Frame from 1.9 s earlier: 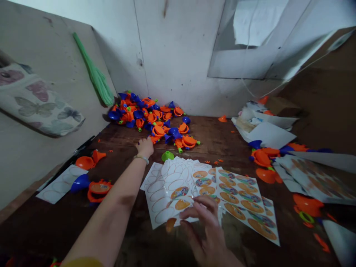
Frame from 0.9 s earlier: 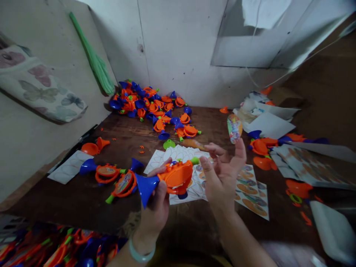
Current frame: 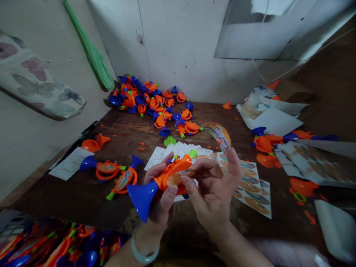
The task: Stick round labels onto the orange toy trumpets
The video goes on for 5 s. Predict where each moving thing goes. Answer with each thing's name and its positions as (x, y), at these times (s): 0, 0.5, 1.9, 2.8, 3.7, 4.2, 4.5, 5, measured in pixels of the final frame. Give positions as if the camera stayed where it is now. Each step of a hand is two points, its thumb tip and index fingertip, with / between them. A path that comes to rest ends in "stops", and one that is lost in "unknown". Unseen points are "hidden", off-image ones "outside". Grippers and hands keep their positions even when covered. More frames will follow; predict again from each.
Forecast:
orange toy trumpet with blue bell: (172, 176) (171, 174) (169, 172) (168, 171) (166, 172) (130, 170) (113, 170) (115, 171)
colorful oval sticker: (219, 136) (217, 128) (174, 175) (171, 174) (170, 177) (135, 171) (125, 171) (114, 171)
nearly empty sticker sheet: (174, 176) (174, 176) (174, 176) (174, 176) (174, 176) (174, 176) (168, 183) (168, 186)
orange oval sticker: (185, 183) (185, 183) (185, 183) (185, 183) (185, 183) (185, 183) (183, 184) (180, 189)
left hand: (173, 182)/(164, 167) (174, 183)/(162, 172) (173, 185)/(162, 158) (168, 180)/(162, 160) (167, 183)/(161, 164) (138, 176)/(129, 164) (135, 179)/(132, 163) (168, 155)/(166, 149)
right hand: (185, 176)/(227, 148) (188, 162)/(224, 136) (181, 166)/(187, 164) (178, 168)/(184, 165) (181, 161)/(186, 154) (186, 158)/(193, 145) (185, 175)/(183, 158) (181, 176)/(180, 162)

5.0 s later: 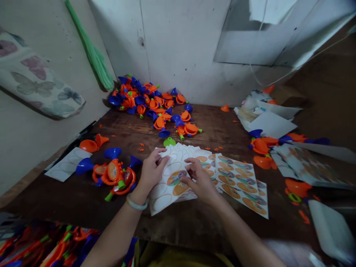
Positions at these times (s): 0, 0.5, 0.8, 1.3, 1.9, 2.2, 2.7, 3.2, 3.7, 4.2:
orange toy trumpet with blue bell: (190, 130) (190, 130) (190, 130) (190, 130) (190, 130) (190, 130) (190, 130) (190, 130) (190, 128) (178, 156)
nearly empty sticker sheet: (170, 187) (169, 196) (170, 201) (171, 207) (178, 200) (175, 194) (177, 191) (181, 187) (187, 167) (192, 177)
colorful oval sticker: (176, 178) (175, 188) (176, 194) (177, 197) (180, 192) (206, 212) hidden hidden hidden hidden
orange oval sticker: (181, 189) (183, 198) (185, 204) (187, 204) (191, 202) (185, 192) (190, 191) (192, 184) (200, 104) (177, 128)
left hand: (168, 156)/(166, 150) (169, 171)/(168, 152) (171, 183)/(167, 151) (167, 167)/(169, 153) (167, 159)/(165, 143) (162, 155)/(161, 140) (167, 155)/(165, 140) (171, 151)/(170, 144) (187, 160)/(185, 148) (177, 154)/(173, 145)
right hand: (181, 177)/(180, 163) (182, 186)/(176, 174) (180, 188)/(177, 180) (194, 189)/(183, 190) (192, 190)/(193, 171) (213, 194)/(206, 188) (197, 185)/(196, 174) (202, 184)/(206, 178) (195, 128)/(203, 107) (182, 159)/(200, 124)

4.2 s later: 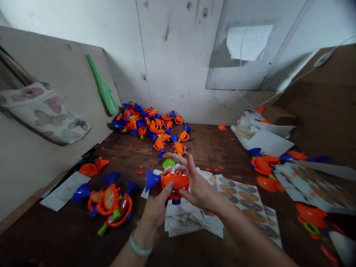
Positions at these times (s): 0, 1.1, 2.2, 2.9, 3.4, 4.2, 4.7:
orange toy trumpet with blue bell: (174, 182) (170, 206) (168, 205) (153, 211) (149, 208) (148, 200) (146, 202)
colorful oval sticker: hidden (200, 165) (198, 166) (127, 197) (155, 207) (150, 207) (146, 211)
orange oval sticker: (170, 156) (176, 210) (174, 209) hidden hidden hidden hidden
left hand: (173, 180)/(170, 169) (177, 222)/(165, 198) (169, 218)/(157, 201) (155, 236)/(144, 204) (147, 226)/(135, 201) (145, 220)/(133, 200) (143, 217)/(131, 206)
right hand: (178, 184)/(192, 151) (179, 203)/(209, 174) (187, 185)/(212, 169) (137, 234)/(141, 195) (158, 203)/(168, 194) (153, 205)/(161, 196) (156, 193)/(154, 196)

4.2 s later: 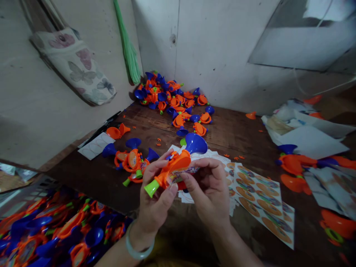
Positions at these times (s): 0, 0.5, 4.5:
heap of orange and blue toy trumpets: (170, 97) (170, 97) (191, 122)
left hand: (173, 183)/(163, 164) (171, 180)/(162, 168) (160, 91)/(158, 89)
right hand: (183, 172)/(195, 166) (186, 162)/(187, 164) (217, 111)/(218, 112)

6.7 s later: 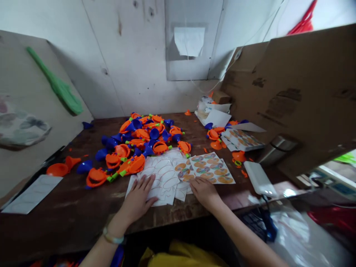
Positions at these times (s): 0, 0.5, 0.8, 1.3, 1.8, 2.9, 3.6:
sheet of oval stickers: (186, 172) (162, 197) (166, 197) (160, 182) (159, 188) (151, 182) (154, 185)
left hand: (153, 196)/(155, 178) (156, 183)/(146, 167) (150, 189)/(146, 180) (151, 193)/(148, 181) (153, 179)/(151, 160) (146, 187)/(152, 181) (137, 172)/(137, 179)
right hand: (191, 184)/(186, 183) (175, 222)/(167, 218) (174, 192)/(170, 183) (170, 188)/(169, 173) (173, 164)/(170, 155) (154, 180)/(153, 181) unknown

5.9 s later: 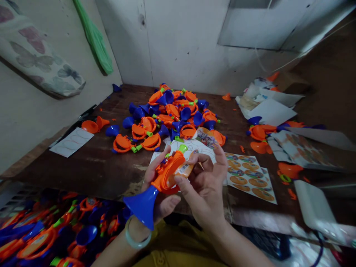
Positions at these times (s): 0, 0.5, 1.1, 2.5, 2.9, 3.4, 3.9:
orange toy trumpet with blue bell: (168, 174) (169, 172) (168, 173) (160, 167) (159, 166) (157, 166) (158, 171)
orange oval sticker: (184, 171) (182, 172) (176, 177) hidden hidden hidden hidden
colorful oval sticker: (206, 138) (207, 139) (215, 132) (171, 170) (169, 170) (166, 171) (163, 173)
left hand: (183, 200)/(165, 154) (179, 185)/(168, 153) (172, 186)/(163, 160) (165, 182)/(154, 159) (162, 180)/(154, 161) (160, 176)/(153, 159) (160, 184)/(151, 167)
right hand: (177, 175)/(211, 145) (176, 176)/(211, 145) (186, 161)/(218, 137) (167, 168)/(179, 159) (165, 172)/(178, 162) (167, 171)/(174, 162) (175, 155)/(173, 158)

